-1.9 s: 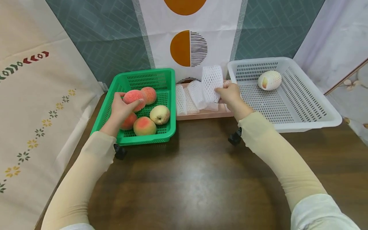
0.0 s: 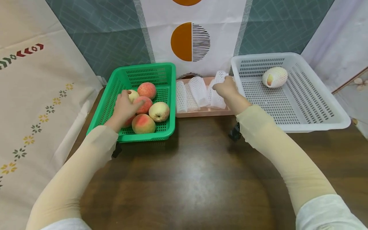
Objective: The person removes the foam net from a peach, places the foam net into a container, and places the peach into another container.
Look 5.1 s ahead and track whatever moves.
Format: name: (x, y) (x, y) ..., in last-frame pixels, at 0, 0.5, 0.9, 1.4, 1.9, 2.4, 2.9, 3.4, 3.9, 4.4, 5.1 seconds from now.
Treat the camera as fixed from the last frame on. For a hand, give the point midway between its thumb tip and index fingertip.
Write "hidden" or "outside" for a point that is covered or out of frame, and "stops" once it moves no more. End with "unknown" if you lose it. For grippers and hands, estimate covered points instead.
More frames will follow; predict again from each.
red and yellow peach: (274, 77) (274, 77) (274, 77) (274, 77) (274, 77) (274, 77) (272, 76) (271, 77) (270, 80) (269, 80) (266, 81)
white foam net: (277, 77) (277, 77) (277, 77) (277, 77) (277, 77) (277, 77) (275, 75) (273, 74) (271, 79) (269, 79) (266, 80)
left hand: (134, 95) (135, 82) (151, 72) (183, 68) (208, 74) (227, 89) (239, 101) (246, 108) stops
right hand: (221, 81) (222, 69) (230, 57) (245, 47) (266, 49) (277, 53) (281, 59) (280, 65) (280, 71) (282, 69) (268, 76)

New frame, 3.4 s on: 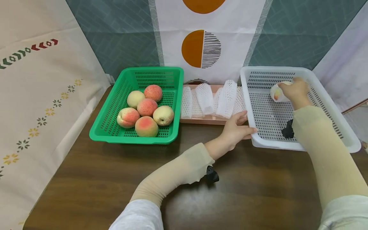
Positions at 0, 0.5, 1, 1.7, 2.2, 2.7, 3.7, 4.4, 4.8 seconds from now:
red and yellow peach: (280, 93) (279, 96) (278, 96) (275, 96) (275, 95) (273, 90) (278, 84) (270, 86) (266, 88)
white foam net: (283, 91) (281, 95) (279, 95) (275, 97) (275, 95) (274, 91) (279, 86) (272, 88) (267, 90)
left hand: (252, 121) (251, 120) (251, 120) (251, 120) (251, 120) (252, 120) (250, 121) (240, 120) (234, 109)
right hand: (290, 79) (289, 85) (291, 84) (277, 90) (276, 88) (278, 82) (279, 75) (276, 74) (270, 78)

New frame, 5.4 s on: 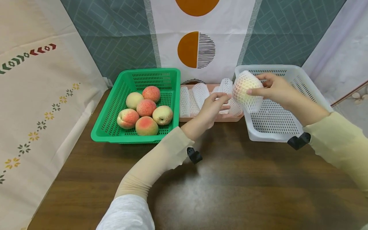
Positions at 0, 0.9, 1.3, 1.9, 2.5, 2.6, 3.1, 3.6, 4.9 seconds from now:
red and yellow peach: (247, 91) (237, 106) (232, 111) (225, 125) (220, 143) (220, 144) (220, 146) (218, 148) (220, 162)
white foam net: (248, 91) (237, 107) (233, 112) (225, 126) (220, 143) (221, 145) (219, 146) (217, 148) (220, 163)
left hand: (228, 95) (225, 103) (223, 111) (216, 127) (210, 143) (210, 145) (208, 147) (201, 146) (190, 136)
right hand: (250, 84) (235, 102) (231, 110) (223, 124) (220, 142) (220, 143) (219, 145) (217, 146) (236, 130)

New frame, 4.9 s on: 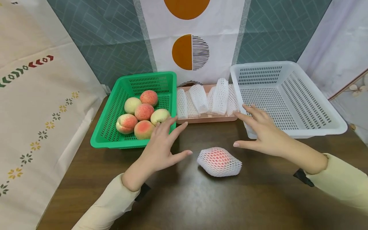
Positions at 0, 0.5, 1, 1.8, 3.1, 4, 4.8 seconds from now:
left hand: (187, 138) (179, 134) (182, 142) (196, 156) (202, 156) (206, 161) (211, 160)
right hand: (233, 129) (241, 129) (243, 138) (237, 154) (224, 161) (224, 164) (227, 166)

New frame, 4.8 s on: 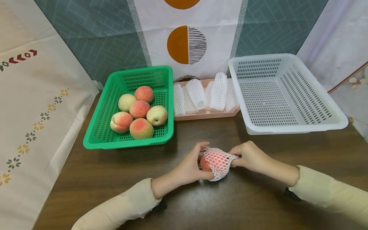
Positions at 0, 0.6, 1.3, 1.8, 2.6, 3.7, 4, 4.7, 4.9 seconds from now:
red and yellow peach: (214, 164) (216, 161) (214, 162) (211, 161) (205, 158) (178, 143) (161, 132) (125, 119) (120, 121)
white foam net: (219, 163) (221, 162) (220, 163) (219, 162) (220, 160) (214, 148) (210, 134) (203, 90) (201, 83)
left hand: (210, 159) (210, 157) (208, 156) (205, 159) (202, 156) (173, 142) (156, 132) (121, 118) (115, 119)
right hand: (227, 163) (226, 163) (226, 165) (231, 163) (231, 164) (226, 152) (224, 140) (213, 97) (207, 87)

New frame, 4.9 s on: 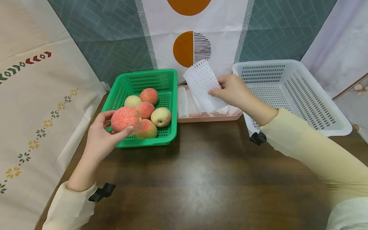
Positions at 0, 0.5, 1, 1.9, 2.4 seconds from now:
red and yellow peach: (126, 121) (118, 121) (119, 124) (122, 130) (121, 130)
white foam net: (205, 86) (202, 83) (200, 84) (194, 94) (193, 95)
left hand: (122, 118) (111, 119) (113, 121) (117, 129) (118, 125)
right hand: (211, 91) (207, 85) (203, 84) (197, 97) (199, 91)

